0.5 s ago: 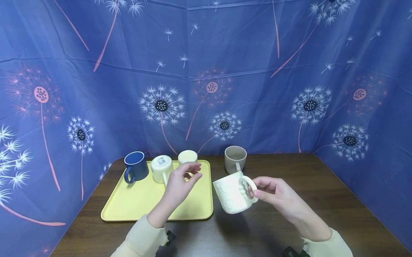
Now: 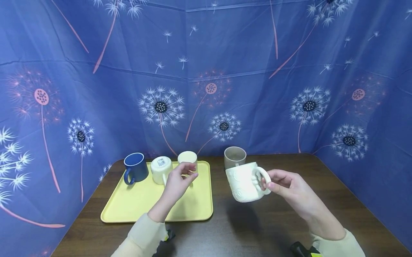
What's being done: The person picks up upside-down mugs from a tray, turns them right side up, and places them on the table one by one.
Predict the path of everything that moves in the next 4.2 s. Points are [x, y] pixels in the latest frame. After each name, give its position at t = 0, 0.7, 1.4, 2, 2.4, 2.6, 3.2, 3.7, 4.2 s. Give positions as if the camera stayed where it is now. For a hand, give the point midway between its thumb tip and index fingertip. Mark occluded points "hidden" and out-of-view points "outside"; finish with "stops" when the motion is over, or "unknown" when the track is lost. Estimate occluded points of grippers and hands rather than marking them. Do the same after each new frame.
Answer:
white embossed mug: [245, 182] [264, 170] [269, 162] [273, 158] [269, 158] [269, 158] [266, 160] stops
left hand: [199, 171] [192, 171] [192, 174] [193, 177] [195, 179] [195, 180] stops
right hand: [269, 184] [284, 175] [285, 168] [284, 165] [281, 165] [279, 165] [275, 166] [273, 168] [273, 174]

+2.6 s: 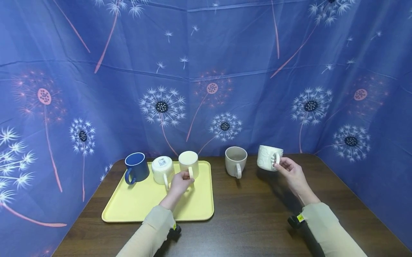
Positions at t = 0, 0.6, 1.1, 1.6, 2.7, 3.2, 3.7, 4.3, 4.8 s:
tall pale yellow mug: [189, 164] [189, 164] [189, 164] [189, 164] [189, 167] [188, 168] [189, 168] [189, 170] [189, 172]
right hand: [280, 165] [276, 166] [275, 168] [274, 174] [273, 185] [274, 185] [278, 180] [282, 175] [278, 174]

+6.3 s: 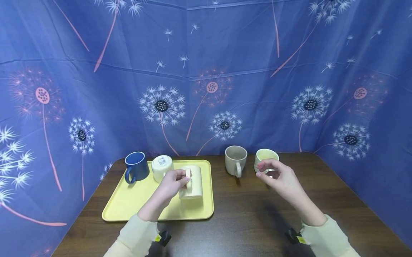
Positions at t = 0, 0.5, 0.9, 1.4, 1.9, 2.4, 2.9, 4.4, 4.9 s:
tall pale yellow mug: [191, 182] [194, 185] [200, 189] [208, 196] [214, 203] [221, 211] [223, 215] [234, 207] [235, 206]
left hand: [193, 179] [196, 182] [202, 187] [209, 195] [218, 201] [223, 207] [227, 210] [229, 203] [231, 200]
right hand: [262, 172] [255, 174] [248, 181] [240, 187] [233, 190] [228, 195] [230, 199] [240, 188] [242, 187]

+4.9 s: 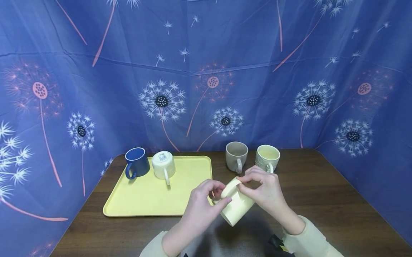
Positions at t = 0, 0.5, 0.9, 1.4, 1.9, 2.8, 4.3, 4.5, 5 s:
tall pale yellow mug: [236, 203] [236, 203] [233, 204] [228, 204] [224, 209] [220, 211] [224, 213] [225, 212] [229, 200]
left hand: [232, 197] [231, 193] [230, 192] [229, 191] [230, 193] [228, 194] [231, 196] [231, 196] [223, 190]
right hand: [243, 184] [243, 185] [241, 186] [240, 189] [238, 198] [237, 203] [233, 205] [235, 204] [243, 198]

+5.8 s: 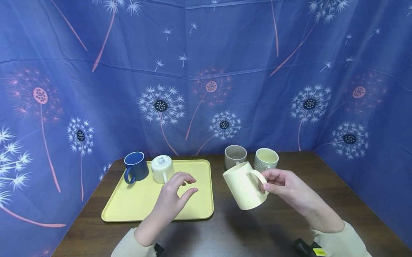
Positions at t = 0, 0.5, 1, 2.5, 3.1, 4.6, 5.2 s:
tall pale yellow mug: [246, 186] [261, 173] [273, 162] [300, 148] [298, 148] [294, 157] [295, 159]
left hand: [199, 188] [183, 183] [171, 179] [165, 179] [167, 181] [170, 189] [170, 190]
right hand: [265, 186] [284, 177] [298, 171] [318, 158] [310, 156] [303, 164] [300, 168]

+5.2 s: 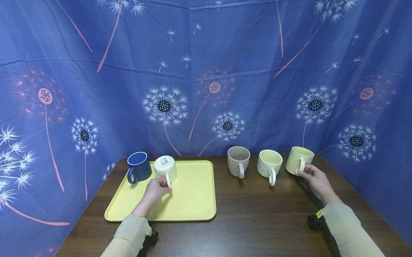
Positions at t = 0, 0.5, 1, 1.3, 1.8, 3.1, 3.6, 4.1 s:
left hand: [172, 191] [172, 190] [171, 188] [172, 186] [171, 183] [171, 177] [171, 174] [173, 172]
right hand: [304, 171] [305, 175] [306, 179] [305, 179] [307, 177] [314, 169] [305, 165] [295, 167]

